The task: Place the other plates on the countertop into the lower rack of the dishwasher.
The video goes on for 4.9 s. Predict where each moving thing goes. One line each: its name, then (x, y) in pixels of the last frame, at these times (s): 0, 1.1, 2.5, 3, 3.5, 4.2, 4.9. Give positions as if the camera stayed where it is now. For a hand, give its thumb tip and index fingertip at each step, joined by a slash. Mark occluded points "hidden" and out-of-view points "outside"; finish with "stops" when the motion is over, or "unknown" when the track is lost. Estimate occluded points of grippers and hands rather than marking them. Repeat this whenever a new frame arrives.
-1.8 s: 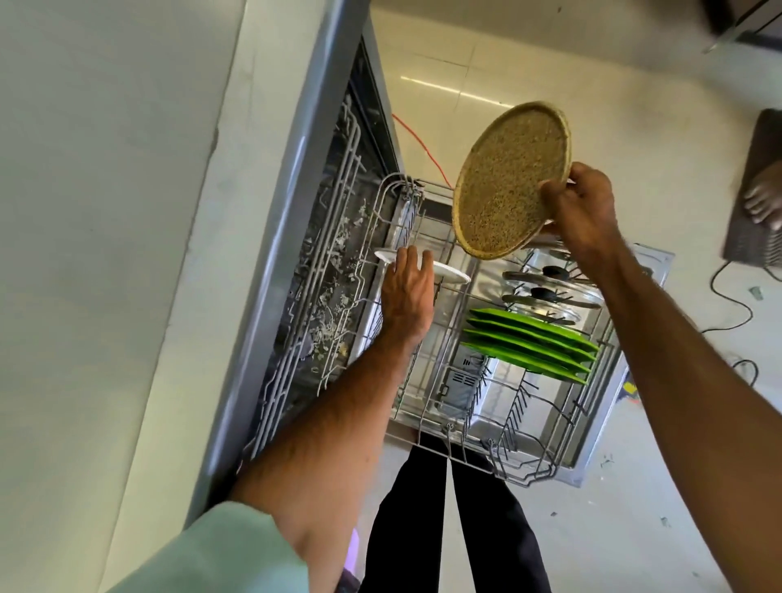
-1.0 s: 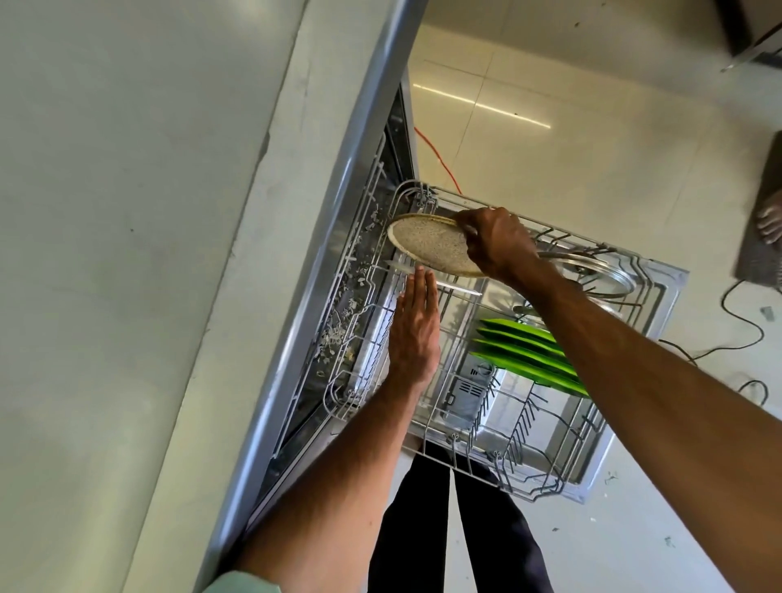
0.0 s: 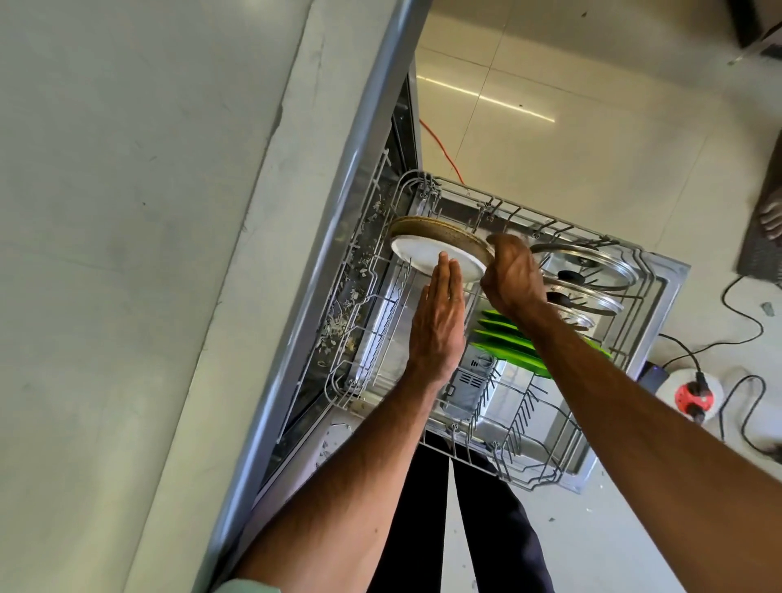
left hand: (451, 320)/(448, 266) outside outside outside outside outside outside
right hand: (497, 274)/(494, 243) (438, 582)/(410, 585) outside outside outside outside outside

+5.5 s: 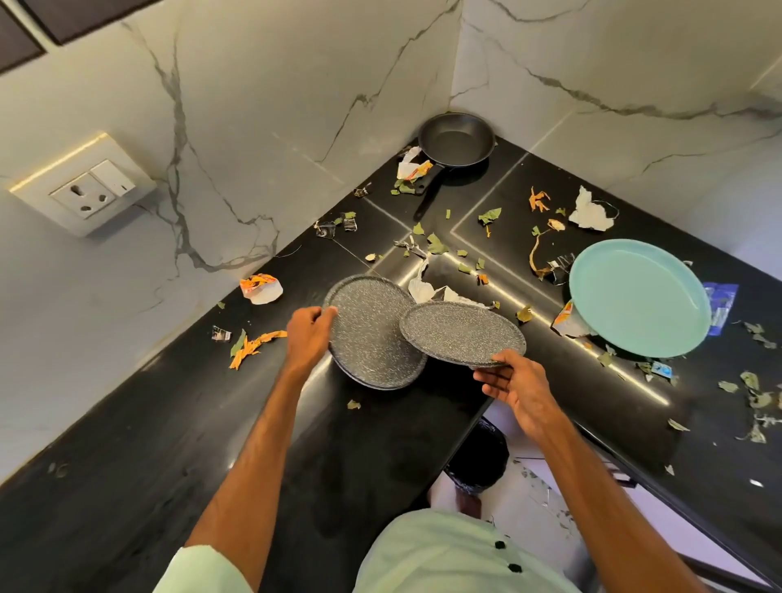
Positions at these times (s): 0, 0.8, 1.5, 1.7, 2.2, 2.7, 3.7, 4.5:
gray speckled plate: (462, 334) (601, 379) outside outside outside outside outside outside
gray speckled plate: (374, 333) (495, 323) outside outside outside outside outside outside
left hand: (333, 310)/(333, 333) (478, 285)/(460, 310) outside outside outside outside outside outside
right hand: (493, 357)/(486, 360) (645, 389)/(656, 422) outside outside outside outside outside outside

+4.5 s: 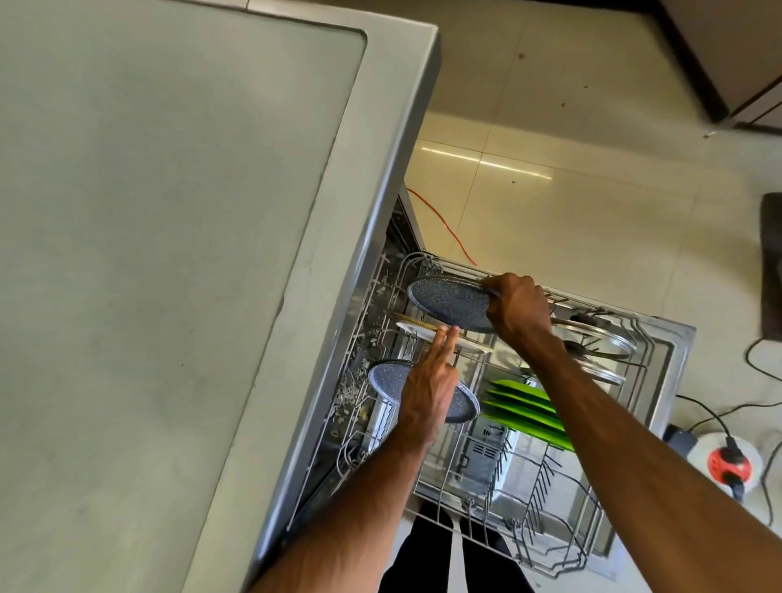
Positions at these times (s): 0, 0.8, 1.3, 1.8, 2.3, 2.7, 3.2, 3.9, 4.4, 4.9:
brown speckled plate: (430, 328) (427, 326) (426, 324) (428, 324) (431, 325) (440, 327) (450, 330) (435, 327) stops
gray speckled plate: (456, 303) (441, 307) (448, 314) (445, 311) (455, 312) (456, 314) (453, 325) (441, 322) (439, 322) (427, 319)
gray speckled plate: (423, 391) (423, 391) (423, 391) (423, 391) (473, 397) (562, 336) (499, 280) (452, 286) (450, 290) (439, 300)
left hand: (443, 375)/(452, 389) (448, 376)/(453, 389) (446, 378)/(452, 390) (449, 375)/(456, 387) (468, 370)/(466, 359) (453, 347)/(460, 282) (451, 364)/(453, 318) stops
right hand: (493, 298)/(481, 281) (471, 305)/(463, 284) (471, 319)/(466, 297) (495, 309)/(487, 294) (503, 382)/(496, 381) (625, 314)/(615, 328) (544, 272)/(525, 259) (476, 262)/(465, 260) (463, 276)/(454, 260) (447, 288)/(449, 278)

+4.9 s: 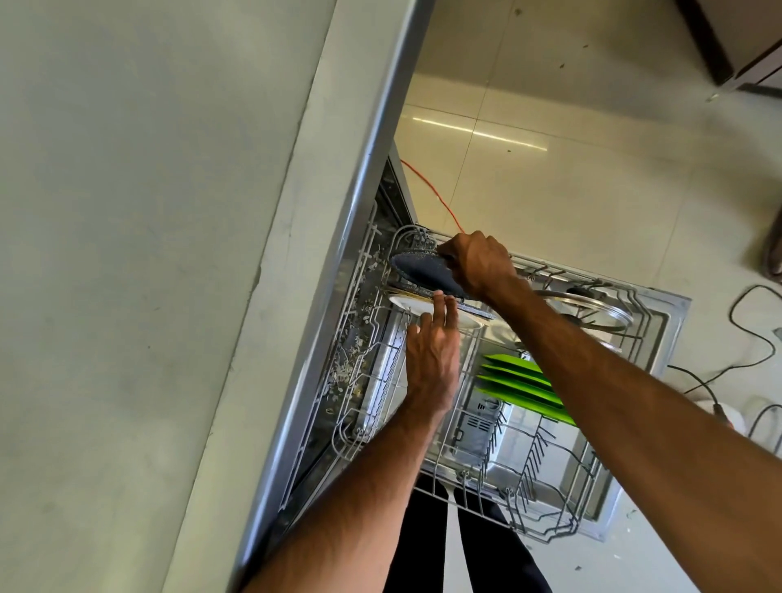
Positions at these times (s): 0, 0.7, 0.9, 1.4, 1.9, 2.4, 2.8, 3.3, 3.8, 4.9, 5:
brown speckled plate: (424, 300) (426, 289) (436, 288) (443, 289) (443, 289) (443, 289) (443, 289) (443, 289) (443, 289) hidden hidden
gray speckled plate: (422, 293) (430, 282) (439, 278) (445, 280) (445, 280) (445, 280) (445, 280) (445, 280) (445, 280) hidden hidden
gray speckled plate: (434, 274) (442, 270) (442, 266) (442, 271) (446, 267) (451, 265) (451, 265) (451, 265) (451, 265) hidden hidden
left hand: (451, 342)/(445, 292) (443, 336)/(445, 283) (436, 337)/(428, 285) (428, 350)/(420, 308) (435, 362)/(424, 318) (437, 364)/(422, 321) (427, 383)/(415, 338) (401, 487)/(398, 442) outside outside outside
right hand: (442, 261)/(444, 250) (485, 284)/(483, 265) (479, 308)/(481, 288) (468, 314)/(478, 290) (493, 306)/(499, 299) (487, 329)/(496, 309) (458, 341)/(453, 324) (454, 461)/(437, 440) outside outside outside

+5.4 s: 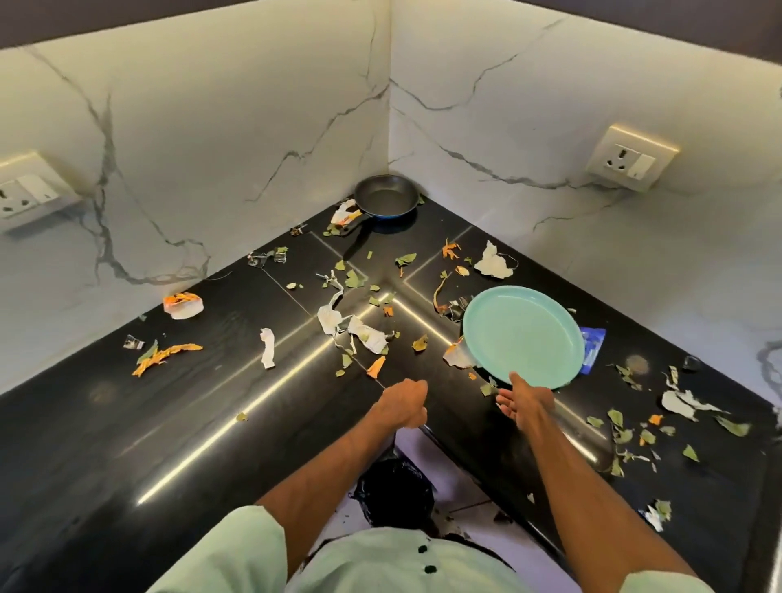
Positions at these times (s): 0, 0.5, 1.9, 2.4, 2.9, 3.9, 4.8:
large teal plate: (523, 336) (518, 328) (420, 301) (428, 302) (460, 300) (645, 501) outside
small black and blue frying pan: (386, 197) (386, 197) (386, 197) (385, 192) (411, 195) (544, 412) outside
left hand: (420, 409)/(416, 397) (429, 386)/(428, 399) (351, 246)/(335, 233) (370, 229)/(369, 236) (348, 208)/(355, 216) (542, 373)/(552, 352) outside
right hand: (508, 375)/(510, 387) (498, 359)/(500, 363) (412, 324)/(412, 321) (427, 321)/(426, 319) (466, 328)/(467, 321) (702, 584)/outside unknown

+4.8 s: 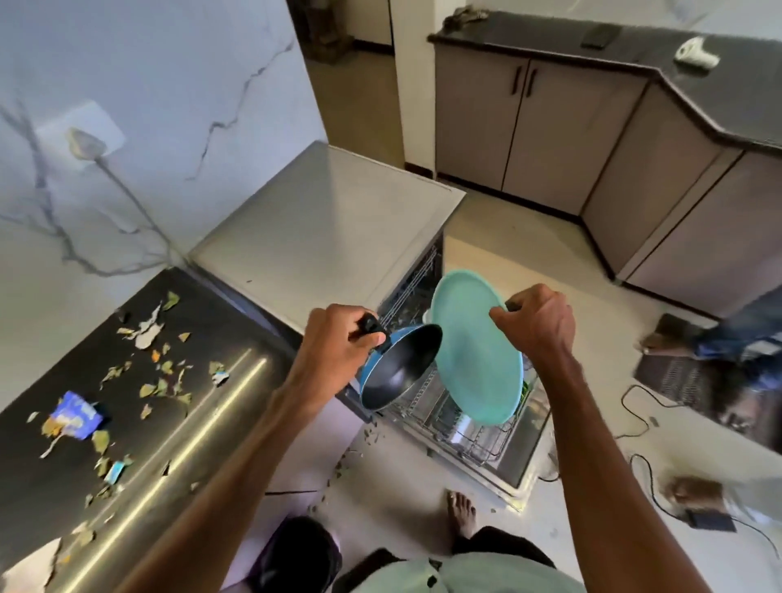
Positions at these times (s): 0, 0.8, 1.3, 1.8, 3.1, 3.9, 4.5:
brown speckled plate: (443, 305) (443, 305) (443, 305) (443, 305) (445, 295) (445, 286) (455, 283)
small white plate: (441, 322) (441, 322) (441, 322) (441, 322) (445, 313) (446, 306) (450, 302)
gray speckled plate: (451, 301) (451, 301) (451, 301) (451, 301) (450, 292) (448, 281) (457, 277)
gray speckled plate: (455, 297) (455, 297) (455, 297) (455, 297) (452, 288) (450, 276) (458, 272)
large teal plate: (475, 347) (483, 279) (496, 293) (506, 279) (461, 278) (450, 288) (456, 284)
small black and blue frying pan: (400, 366) (438, 256) (451, 284) (448, 323) (425, 318) stops
left hand: (383, 339)/(383, 332) (436, 233)/(434, 237) (468, 266)/(465, 269) (476, 299)/(469, 290) (456, 315)/(458, 299) (456, 314)/(458, 299) (452, 307)/(452, 302)
right hand: (501, 314)/(522, 324) (511, 290)/(512, 289) (517, 308)/(517, 303) (528, 298)/(527, 294) (483, 278)/(479, 273) (461, 296)/(464, 295) (470, 305)/(477, 295)

